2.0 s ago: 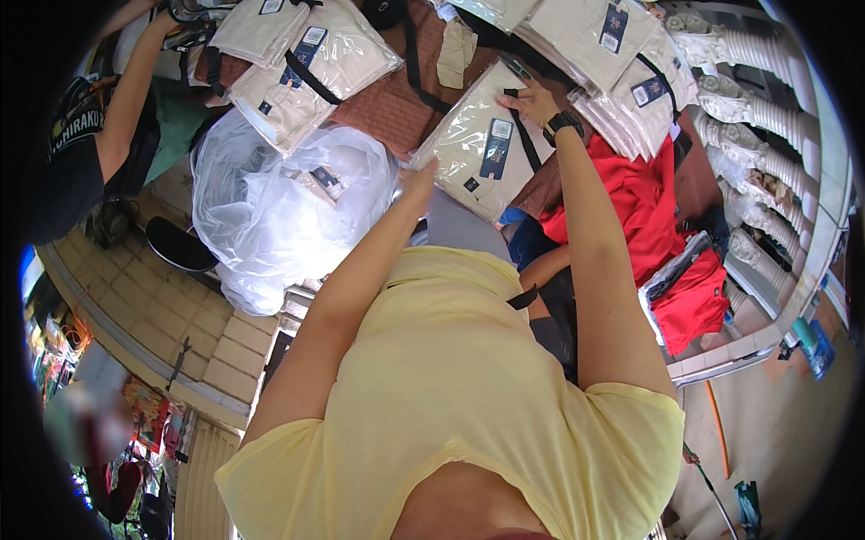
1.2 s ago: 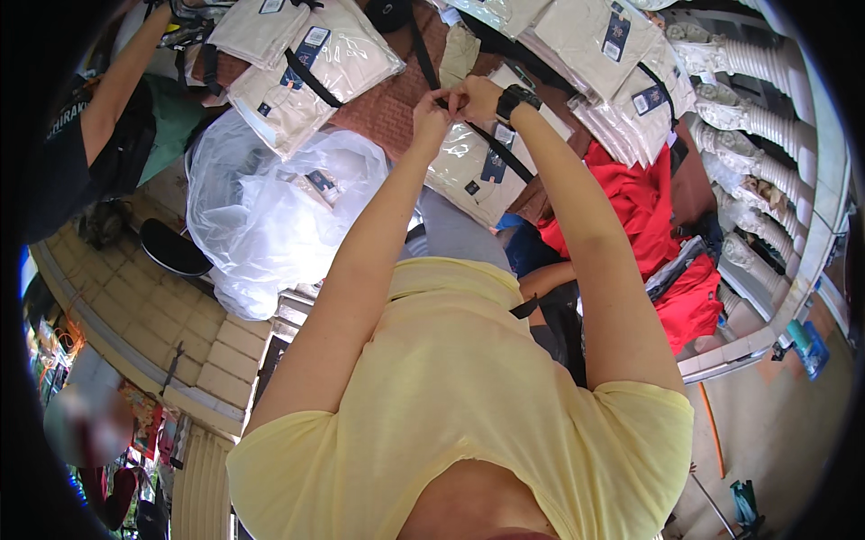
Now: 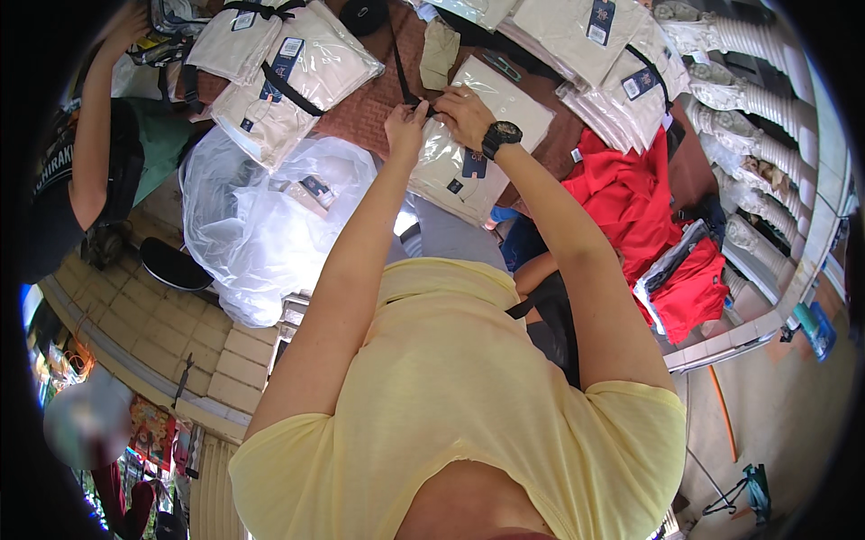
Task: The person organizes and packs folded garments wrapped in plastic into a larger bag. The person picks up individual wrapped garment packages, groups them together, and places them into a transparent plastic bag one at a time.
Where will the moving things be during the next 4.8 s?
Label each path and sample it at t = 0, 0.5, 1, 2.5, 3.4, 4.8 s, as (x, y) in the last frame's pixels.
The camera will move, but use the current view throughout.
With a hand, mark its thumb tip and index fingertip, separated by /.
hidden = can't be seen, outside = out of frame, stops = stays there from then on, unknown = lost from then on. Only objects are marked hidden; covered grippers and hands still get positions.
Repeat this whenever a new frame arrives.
black fabric strap: (432, 112) (443, 118) (433, 113) (436, 118) (444, 126) (451, 123)
left hand: (423, 102)/(422, 104) (426, 104)/(425, 105) (417, 102)/(416, 102) (423, 119)/(426, 113) (406, 121)/(398, 111) (403, 114)/(393, 118)
right hand: (438, 120)/(437, 112) (423, 85)/(426, 79) (425, 87)/(435, 79) (434, 100)/(439, 90) (456, 120)/(462, 114) (468, 95)/(476, 92)

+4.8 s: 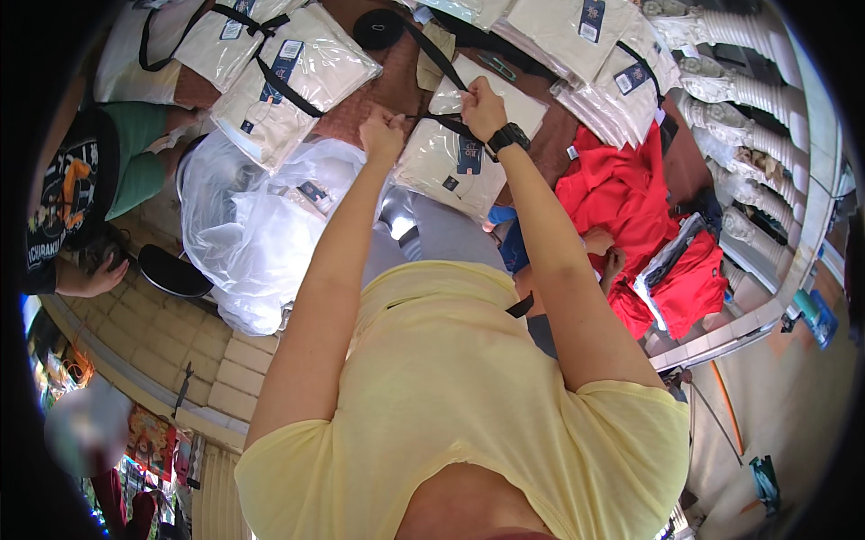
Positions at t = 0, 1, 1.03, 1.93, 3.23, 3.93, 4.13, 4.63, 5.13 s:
black fabric strap: (447, 123) (439, 118) (438, 120) (452, 131) (445, 130) (440, 136) (436, 136) (435, 141) (442, 141)
left hand: (399, 116)/(389, 120) (416, 109)/(422, 119) (414, 108)/(423, 117) (408, 110)/(405, 106) (410, 116)/(406, 108) (419, 130)/(418, 124) (428, 141)/(420, 135) (421, 140)/(415, 137) (422, 134)/(414, 131)
right hand: (463, 95)/(471, 92) (446, 108)/(456, 113) (447, 107)/(456, 113) (478, 125)/(491, 130) (467, 118)/(473, 123) (458, 139)/(469, 134) (442, 128)/(449, 132) (443, 133)/(450, 135) (459, 136)/(466, 139)

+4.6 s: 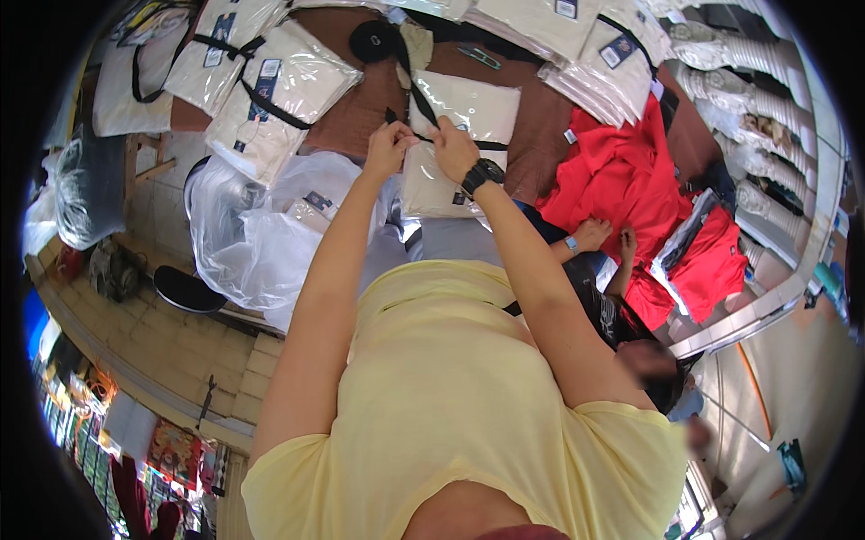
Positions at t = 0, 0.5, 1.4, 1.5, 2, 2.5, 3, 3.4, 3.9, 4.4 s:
left hand: (414, 140)/(408, 138) (414, 134)/(407, 132) (421, 131)/(412, 137) (422, 128)/(412, 135) (416, 126)/(419, 136) (435, 141)/(429, 137) (426, 132)/(425, 133) (418, 141)/(411, 138) (418, 138)/(424, 121) (423, 137)/(421, 133)

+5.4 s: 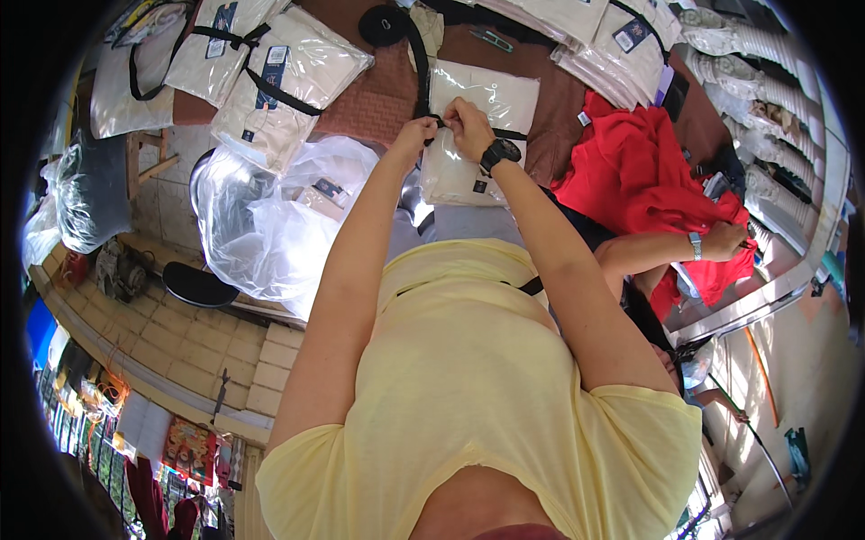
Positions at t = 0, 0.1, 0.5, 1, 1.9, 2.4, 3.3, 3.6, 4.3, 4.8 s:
black fabric strap: (441, 121) (442, 124) (439, 126) (463, 128) (470, 129) (468, 119) (437, 110) (453, 114) (465, 117) (466, 116)
small green thread snips: (492, 39) (492, 39) (492, 39) (492, 39) (492, 39) (492, 39) (446, 132) (433, 128) (430, 117) (427, 117)
left hand: (438, 123)/(443, 123) (435, 121)/(441, 122) (431, 129)/(428, 127) (424, 135)/(405, 138) (448, 144)/(430, 138) (425, 145)/(395, 135) (420, 116)/(412, 111) (424, 115)/(415, 117) (422, 117)/(419, 120) (423, 116)/(423, 117)
right hand: (452, 123)/(452, 117) (447, 124)/(447, 119) (447, 129)/(447, 123) (494, 112)/(535, 97) (496, 147)/(524, 136) (518, 108)/(556, 92) (445, 112)/(447, 123) (440, 117)/(421, 140) (429, 106)/(429, 125) (425, 106)/(431, 126)

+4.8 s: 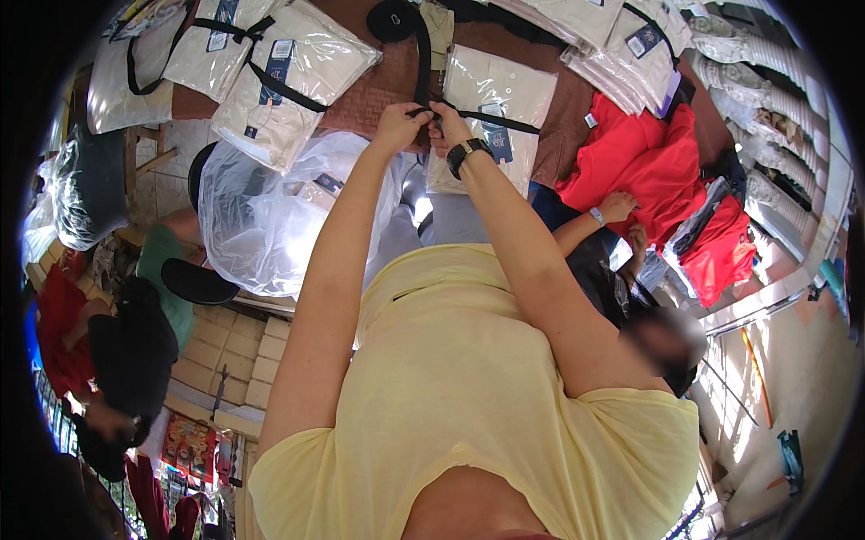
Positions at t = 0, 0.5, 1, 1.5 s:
black fabric strap: (473, 115) (472, 115) (481, 118) (486, 134)
small green thread snips: (434, 115) (423, 115) (564, 61) hidden
left hand: (430, 114)/(430, 114) (412, 113)/(407, 104) (456, 131)/(426, 113) (470, 149)/(446, 115)
right hand: (432, 104)/(438, 124) (423, 102)/(428, 126) (551, 54)/(567, 57) (518, 147)/(532, 127)

